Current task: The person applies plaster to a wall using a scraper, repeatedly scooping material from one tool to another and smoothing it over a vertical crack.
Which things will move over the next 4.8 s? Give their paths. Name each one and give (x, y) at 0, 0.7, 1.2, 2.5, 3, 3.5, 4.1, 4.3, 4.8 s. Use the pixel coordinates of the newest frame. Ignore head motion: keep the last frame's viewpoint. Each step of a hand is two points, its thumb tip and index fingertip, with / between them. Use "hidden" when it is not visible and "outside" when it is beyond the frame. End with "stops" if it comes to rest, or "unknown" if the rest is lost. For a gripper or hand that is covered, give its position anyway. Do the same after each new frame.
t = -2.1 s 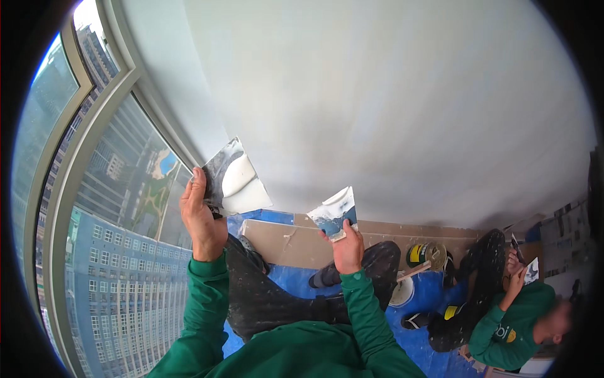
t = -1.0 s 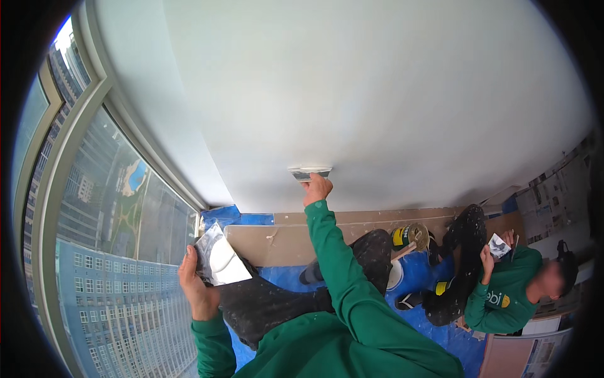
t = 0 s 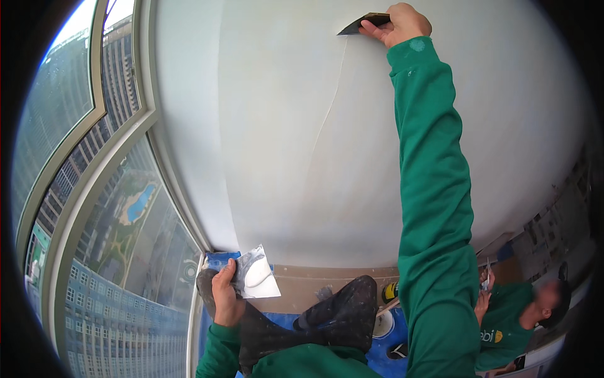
steel scraper with white plaster: (253, 275) (327, 213) (285, 216) (291, 253) (276, 241) (237, 268) (257, 251) (258, 251) (274, 231)
dark blue plaster-smeared scraper: (365, 24) (375, 210) (343, 237) (342, 245) (317, 260) (318, 225) (373, 53) (378, 2) (361, 210)
left hand: (230, 261)/(240, 263) (301, 199)/(313, 201) (257, 203)/(270, 202) (272, 240)/(284, 239) (254, 229)/(263, 231) (215, 255)/(225, 251) (232, 240)/(242, 240) (235, 238)/(245, 239) (251, 217)/(264, 215)
right hand: (391, 19)/(386, 22) (384, 222)/(375, 206) (346, 245)/(344, 237) (354, 250)/(348, 241) (325, 266)/(325, 256) (320, 220)/(317, 219) (393, 42)/(388, 46) outside (382, 216)/(373, 203)

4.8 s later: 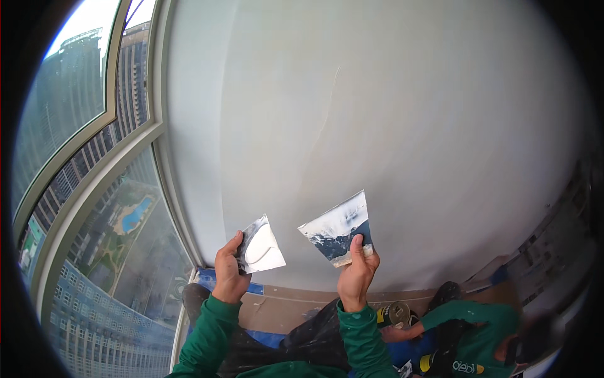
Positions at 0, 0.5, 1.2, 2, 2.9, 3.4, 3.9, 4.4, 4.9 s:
steel scraper with white plaster: (259, 247) (312, 226) (269, 208) (249, 234) (276, 224) (292, 236) (297, 243) (190, 288) (181, 302)
dark blue plaster-smeared scraper: (340, 230) (346, 261) (351, 228) (419, 94) (353, 199) (325, 259) (311, 270) (278, 267) (272, 230)
left hand: (238, 232)/(250, 231) (292, 203)/(301, 212) (247, 195)/(256, 201) (226, 220)/(234, 227) (250, 207)/(260, 212) (269, 217)/(280, 224) (280, 232)/(285, 240) (160, 276)/(171, 271) (153, 292)/(165, 288)
right hand: (359, 235)/(352, 223) (345, 268)/(342, 252) (366, 247)/(347, 227) (414, 101)/(415, 90) (371, 195)/(357, 192) (324, 265)/(323, 250) (318, 287)/(303, 271) (286, 270)/(282, 266) (274, 227)/(273, 227)

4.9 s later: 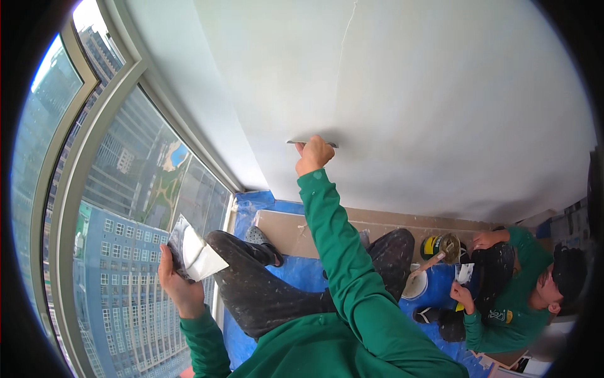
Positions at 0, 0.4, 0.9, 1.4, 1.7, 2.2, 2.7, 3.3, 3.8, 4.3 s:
steel scraper with white plaster: (193, 251) (203, 252) (205, 246) (206, 239) (213, 236) (252, 213) (331, 188) (320, 159) (315, 229) (311, 207)
dark blue plaster-smeared scraper: (311, 143) (316, 165) (318, 82) outside hidden (365, 192) (369, 181) (374, 210) (383, 213) (368, 218)
left hand: (161, 247)/(173, 239) (169, 244)/(183, 236) (170, 238)/(184, 228) (171, 231)/(186, 225) (174, 230)/(188, 225) (221, 195)/(239, 191) (294, 163)/(310, 167) (294, 167)/(307, 161) (307, 216)/(312, 217) (283, 186)/(297, 188)
right hand: (313, 139)/(312, 139) (314, 166)/(317, 162) (312, 76)/(306, 85) unknown

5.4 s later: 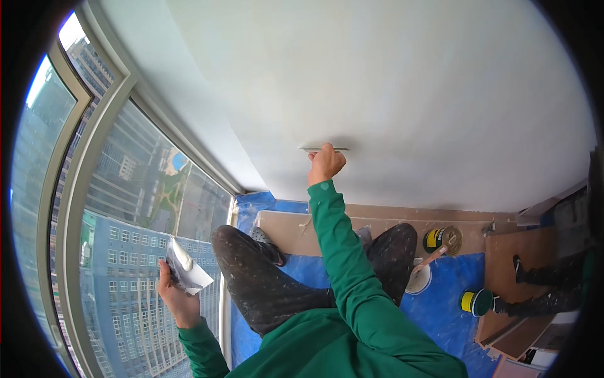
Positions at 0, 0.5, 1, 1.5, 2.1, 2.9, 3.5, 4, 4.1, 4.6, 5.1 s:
steel scraper with white plaster: (186, 268) (198, 254) (216, 231) (251, 223) (329, 167) (214, 218) (248, 200) (256, 190) (264, 176) (305, 162) (306, 166)
dark blue plaster-smeared scraper: (325, 149) (326, 155) (325, 4) hidden (389, 164) (335, 161) outside (328, 146) (283, 180) (389, 199) (391, 207)
left hand: (159, 260)/(170, 249) (169, 244)/(182, 233) (185, 221)/(198, 217) (204, 213)/(230, 204) (295, 147)/(314, 150) (181, 210)/(197, 202) (211, 188)/(231, 185) (224, 175)/(246, 166) (236, 166)/(260, 159) (272, 147)/(298, 143) (275, 141)/(298, 140)
right hand: (325, 147)/(322, 147) (326, 152)/(329, 149) outside/(343, 1) unknown

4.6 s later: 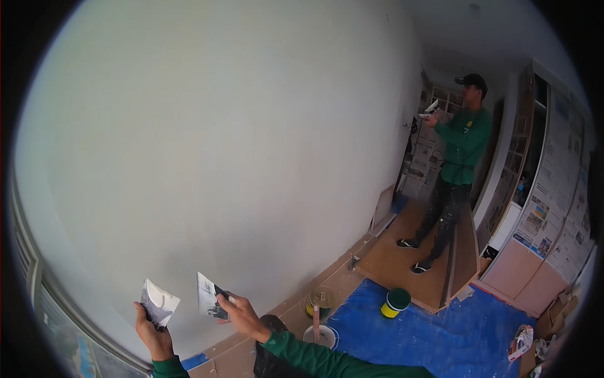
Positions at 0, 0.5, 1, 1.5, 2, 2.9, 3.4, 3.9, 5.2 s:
steel scraper with white plaster: (158, 304) (159, 306) (164, 303) (166, 304) (167, 304) (167, 301) (185, 275) (196, 315) (105, 339)
dark blue plaster-smeared scraper: (212, 298) (225, 304) (238, 310) (243, 313) (245, 313) (248, 313) (238, 296) (221, 288) (167, 341)
left hand: (134, 301)/(147, 294) (134, 296)/(147, 292) (140, 292)/(153, 288) (142, 293)/(154, 290) (143, 294)/(155, 290) (143, 292)/(155, 288) (168, 281)/(176, 275) (205, 312)/(205, 306) (89, 347)/(95, 346)
right hand: (217, 297)/(208, 293) (233, 293)/(225, 297) (248, 299)/(239, 301) (252, 304)/(243, 308) (254, 303)/(245, 308) (257, 305)/(249, 308) (260, 283)/(245, 278) (232, 276)/(231, 278) (180, 346)/(167, 339)

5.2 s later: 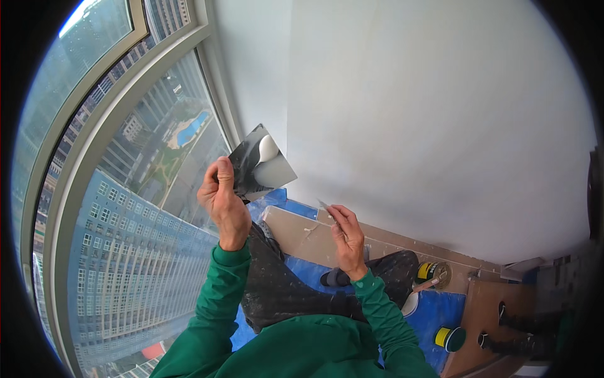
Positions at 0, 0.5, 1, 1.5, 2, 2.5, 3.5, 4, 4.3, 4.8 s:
steel scraper with white plaster: (259, 165) (208, 238) (207, 240) (195, 239) (197, 237) (225, 232) (218, 244) (231, 239) (228, 239) (298, 182)
dark blue plaster-smeared scraper: (328, 210) (321, 164) (324, 168) (338, 62) outside (344, 195) (340, 164) (391, 12) outside (390, 181)
left hand: (221, 162)/(232, 163) (173, 222)/(187, 217) (169, 229)/(184, 221) (157, 227)/(173, 215) (161, 226)/(178, 217) (189, 217)/(206, 211) (187, 230)/(201, 222) (199, 221)/(215, 216) (196, 221)/(214, 215) (268, 159)/(286, 158)
right hand: (337, 225)/(331, 208) (325, 160)/(326, 158) (318, 167)/(322, 164) (326, 51)/(318, 56) outside (344, 198)/(346, 191) (338, 163)/(344, 155) (376, 0)/(372, 3) outside (423, 181)/(417, 159)

